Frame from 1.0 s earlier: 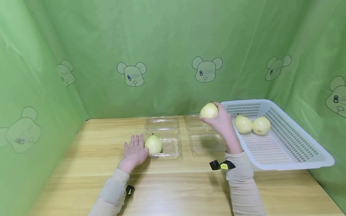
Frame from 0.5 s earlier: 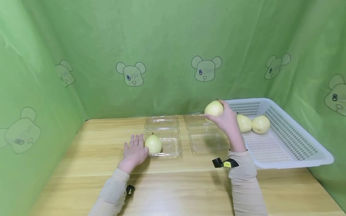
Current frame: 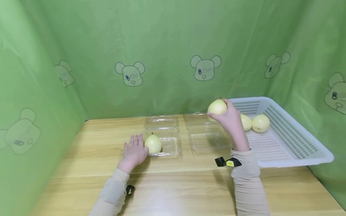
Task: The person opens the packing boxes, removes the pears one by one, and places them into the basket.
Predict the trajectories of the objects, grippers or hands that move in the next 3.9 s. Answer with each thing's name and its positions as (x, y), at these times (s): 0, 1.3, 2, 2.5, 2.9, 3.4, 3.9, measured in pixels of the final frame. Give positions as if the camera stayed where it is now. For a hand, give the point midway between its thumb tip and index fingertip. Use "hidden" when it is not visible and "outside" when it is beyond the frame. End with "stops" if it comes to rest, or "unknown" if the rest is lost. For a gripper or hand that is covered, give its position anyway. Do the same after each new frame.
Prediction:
pale yellow pear: (217, 109) (233, 104) (242, 102) (250, 102) (254, 103) (257, 106) (257, 109)
right hand: (224, 106) (239, 101) (248, 101) (255, 100) (259, 100) (262, 103) (263, 106)

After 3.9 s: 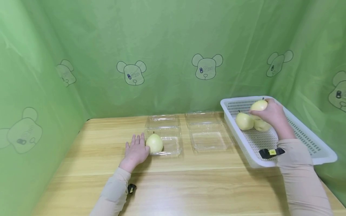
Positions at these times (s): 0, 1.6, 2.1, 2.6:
pale yellow pear: (259, 109) (263, 118) (265, 121) (266, 124)
pale yellow pear: (262, 124) (262, 124) (259, 116) (258, 116)
right hand: (265, 105) (270, 113) (271, 116) (269, 121)

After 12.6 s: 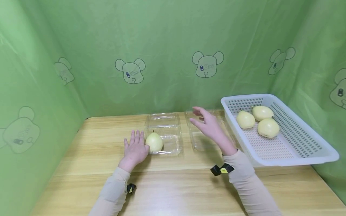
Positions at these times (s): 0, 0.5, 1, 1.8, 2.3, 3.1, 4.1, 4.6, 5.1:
pale yellow pear: (154, 142) (154, 142) (154, 142) (155, 141) (154, 141) (155, 141) (161, 133) (168, 126) (176, 120)
right hand: (200, 113) (186, 119) (172, 129) (161, 139) (159, 139) (161, 140) (167, 132) (174, 125) (182, 120)

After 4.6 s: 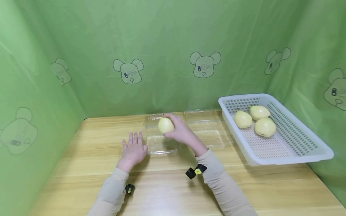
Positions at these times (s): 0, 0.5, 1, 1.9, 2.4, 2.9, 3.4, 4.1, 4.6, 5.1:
pale yellow pear: (166, 126) (174, 120) (178, 118) (189, 113) (196, 111) (202, 109) (210, 108) (218, 107) (222, 106) (229, 106)
right hand: (173, 125) (180, 120) (184, 118) (196, 112) (203, 109) (209, 108) (216, 106) (225, 104) (229, 103) (236, 102)

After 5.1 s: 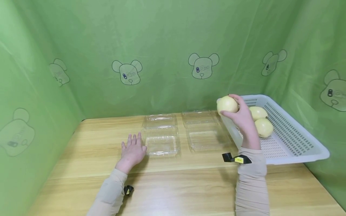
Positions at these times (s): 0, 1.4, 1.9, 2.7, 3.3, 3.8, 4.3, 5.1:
pale yellow pear: (227, 106) (243, 109) (245, 110) (247, 111) (248, 111) (248, 114) (247, 117) (246, 120)
right hand: (234, 103) (249, 104) (251, 106) unknown

